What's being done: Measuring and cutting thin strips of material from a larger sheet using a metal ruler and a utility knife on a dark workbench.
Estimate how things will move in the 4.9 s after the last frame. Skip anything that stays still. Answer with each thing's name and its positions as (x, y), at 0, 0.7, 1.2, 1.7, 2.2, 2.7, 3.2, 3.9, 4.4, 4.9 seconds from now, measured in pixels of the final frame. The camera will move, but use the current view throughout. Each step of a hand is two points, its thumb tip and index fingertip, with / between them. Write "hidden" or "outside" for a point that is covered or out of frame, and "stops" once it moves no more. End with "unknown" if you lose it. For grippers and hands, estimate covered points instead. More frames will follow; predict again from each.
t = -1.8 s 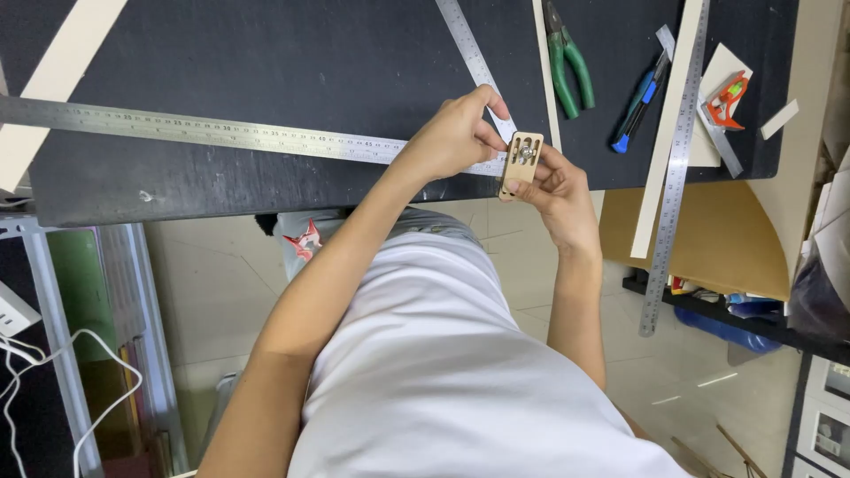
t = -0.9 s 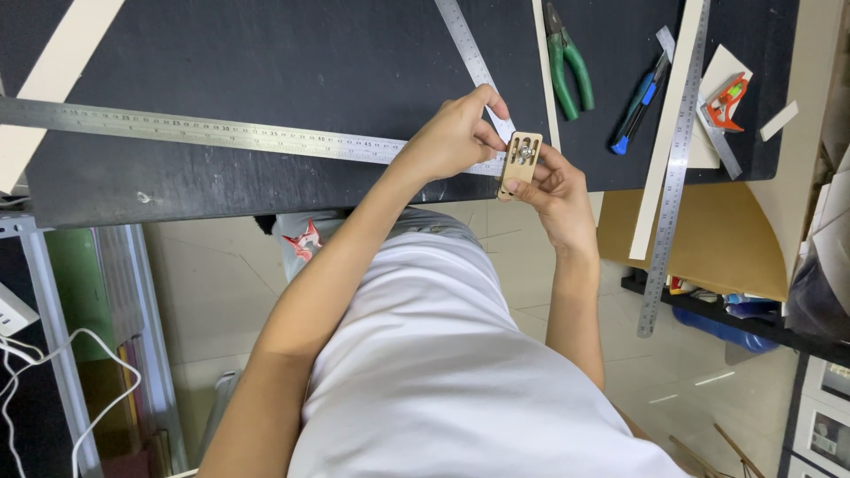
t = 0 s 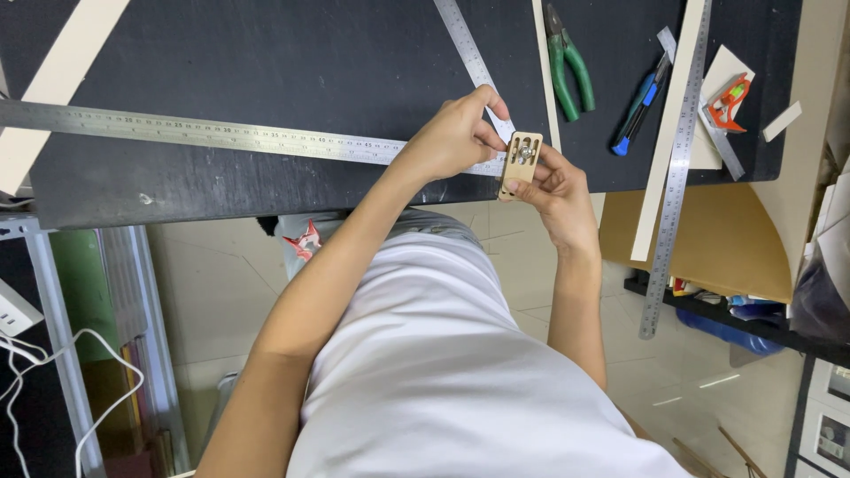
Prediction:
long steel ruler: (259, 139) (259, 138) (254, 136) (248, 134) (227, 136) (216, 136) (218, 137) (242, 135) (248, 133) (254, 137)
wooden ruler stop: (521, 166) (519, 165) (518, 164) (514, 161) (502, 163) (498, 166) (496, 170) (509, 168) (512, 165) (516, 166)
left hand: (494, 154)/(503, 123) (505, 165)/(502, 124) (508, 163)/(497, 124) (504, 158)/(495, 122) (498, 164)/(487, 123) (493, 162)/(482, 122) (488, 167)/(479, 129) (499, 170)/(493, 126) stops
right hand: (506, 183)/(514, 142) (504, 182)/(512, 144) (505, 182)/(513, 142) (534, 153)/(521, 135) (508, 146)/(525, 149) (498, 151)/(517, 145) (490, 151)/(515, 156) (508, 170)/(492, 176) (501, 181)/(501, 173) (525, 161)/(509, 193)

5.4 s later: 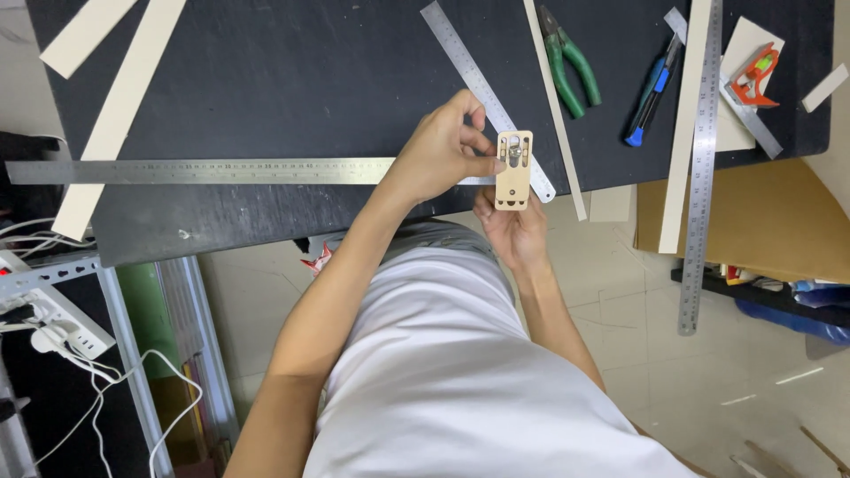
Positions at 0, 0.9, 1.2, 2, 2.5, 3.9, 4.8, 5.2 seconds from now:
long steel ruler: (262, 171) (262, 170) (260, 173) (262, 185) (278, 202) (265, 193) outside outside
wooden ruler stop: (513, 170) (515, 166) (518, 170) (513, 210) (502, 246) (514, 237) hidden hidden
shorter wide cardboard strip: (89, 29) (89, 29) (89, 29) (89, 29) (89, 29) (89, 29) (89, 29) outside
long wide cardboard strip: (149, 46) (149, 46) (149, 46) (149, 46) (149, 46) (149, 46) (149, 46) outside
left hand: (497, 170)/(484, 129) (499, 169)/(487, 127) (502, 171)/(487, 128) (498, 213)/(484, 168) (495, 246)/(488, 200) (501, 227)/(502, 223) (46, 185)/(63, 196) outside
right hand: (516, 180)/(509, 194) (526, 170)/(521, 206) (524, 176)/(510, 198) (518, 215)/(498, 239) (488, 248)/(492, 270) (279, 192)/(292, 175) outside outside

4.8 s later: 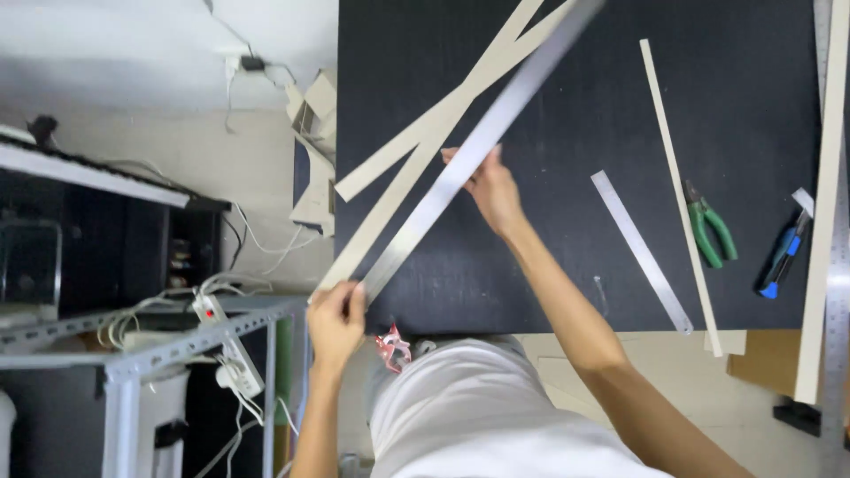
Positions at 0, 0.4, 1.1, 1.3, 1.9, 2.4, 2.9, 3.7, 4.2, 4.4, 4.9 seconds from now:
long steel ruler: (474, 151) (391, 124) (373, 122) (353, 112) (342, 131) (457, 187) (472, 203) (469, 221) (463, 215) (463, 218) (472, 218)
wooden ruler stop: hidden hidden (257, 317) (244, 308) (249, 282) hidden hidden hidden (285, 207) (286, 216) (287, 219)
shorter wide cardboard strip: (458, 101) (463, 91) (493, 143) (510, 85) (486, 193) (480, 217) (478, 223) (482, 224) (472, 226) (474, 225) (483, 215)
long wide cardboard strip: (449, 117) (450, 116) (494, 142) (562, 74) hidden hidden outside stops
left hand: (361, 285)/(365, 293) (277, 288)/(276, 318) (254, 263)/(255, 295) (237, 251)/(230, 291) (246, 232)/(240, 262) (310, 203)/(282, 219) (331, 202)/(300, 215) (327, 221)/(323, 210) (290, 215)/(286, 202) (293, 226)/(279, 212) (296, 225)/(293, 207)
right hand: (497, 145)/(454, 146) (436, 120)/(435, 91) (464, 175)/(475, 160) (491, 90)/(496, 93) (433, 207)/(418, 197) (615, 214)/(630, 208) (611, 208)/(642, 207) (599, 217)/(625, 210) (597, 202)/(625, 208) (602, 206)/(628, 205) (617, 216)/(637, 206)

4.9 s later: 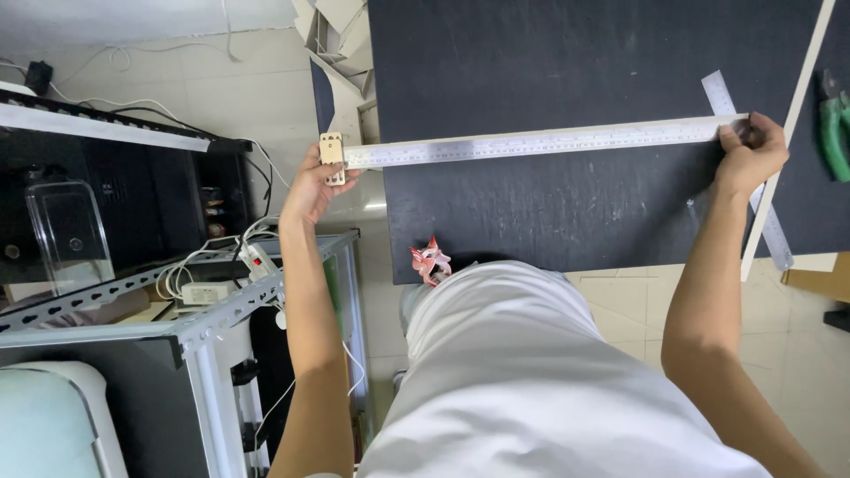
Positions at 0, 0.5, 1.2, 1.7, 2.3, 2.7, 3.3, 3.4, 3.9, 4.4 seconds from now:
long steel ruler: (545, 142) (533, 146) (536, 145) (537, 144) (533, 144) (550, 146) (537, 139) (533, 131) (498, 161) (502, 176)
wooden ruler stop: (332, 158) (333, 154) (334, 153) (335, 152) (335, 154) (337, 154) (327, 159) (323, 166) (315, 153) (325, 163)
shorter wide cardboard strip: (547, 135) (548, 140) (555, 140) (555, 139) (550, 139) (560, 150) (684, 109) (700, 132) outside outside
right hand: (722, 126)/(752, 111) (729, 138)/(769, 125) (734, 130)/(763, 127) (735, 129)/(754, 127) (738, 132)/(752, 128) (795, 124)/(794, 124) (815, 116)/(790, 108) outside outside outside

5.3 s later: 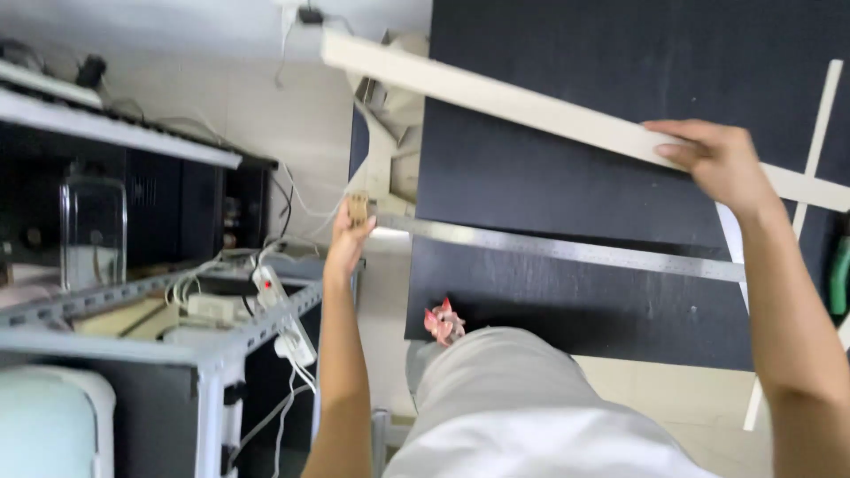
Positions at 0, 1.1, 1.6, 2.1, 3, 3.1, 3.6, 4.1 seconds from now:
long steel ruler: (551, 248) (534, 251) (513, 281) (492, 287) (494, 260) (512, 264) stops
wooden ruler stop: (357, 210) (353, 214) (341, 236) (313, 235) (311, 237) (312, 238) (315, 236) (318, 234)
long wide cardboard strip: (631, 138) (643, 243) (631, 266) (606, 273) (614, 274) (622, 275) (624, 270) (608, 271)
left hand: (375, 220)/(364, 194) (370, 224)/(361, 199) (356, 242)/(345, 217) (322, 241)/(318, 226) (322, 238)/(316, 221) (321, 235)/(315, 219) (315, 230)/(316, 216) (315, 240)/(315, 221)
right hand: (661, 151)/(650, 129) (657, 234)/(640, 230) (630, 260)/(616, 253) (574, 321)/(585, 306) (627, 285)/(637, 269) (647, 288)/(665, 272) (700, 279)/(736, 280) (702, 286)/(723, 294)

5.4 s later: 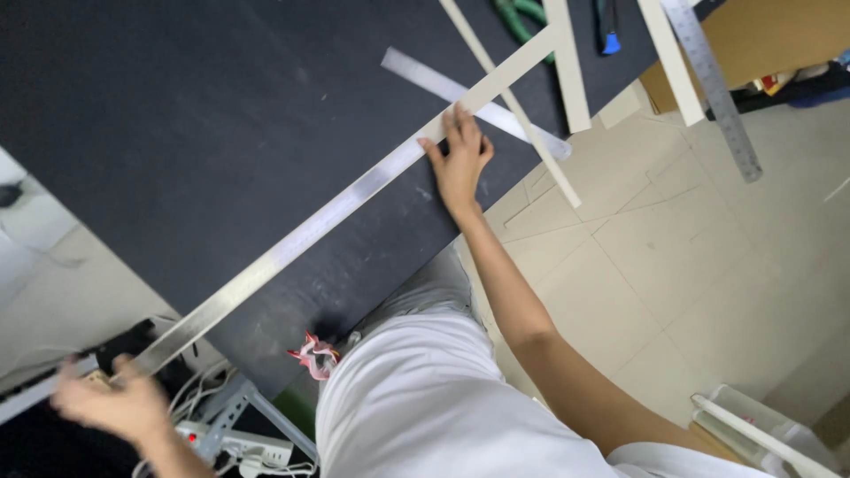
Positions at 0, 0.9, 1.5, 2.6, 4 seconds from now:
long steel ruler: (299, 242) (308, 220) (256, 254) (256, 273) (263, 263)
wooden ruler stop: (98, 382) hidden hidden (83, 400) hidden
long wide cardboard strip: (365, 189) (334, 212) stops
small cardboard offcut: hidden outside outside (417, 137) (436, 159)
left hand: (121, 359)/(69, 362) (408, 169)/(412, 142) (409, 160)/(410, 138) (411, 161)/(401, 154) (411, 158)/(422, 132)
right hand: (420, 139)/(444, 114) outside outside (437, 160)/(428, 152) (565, 67)/(575, 50)

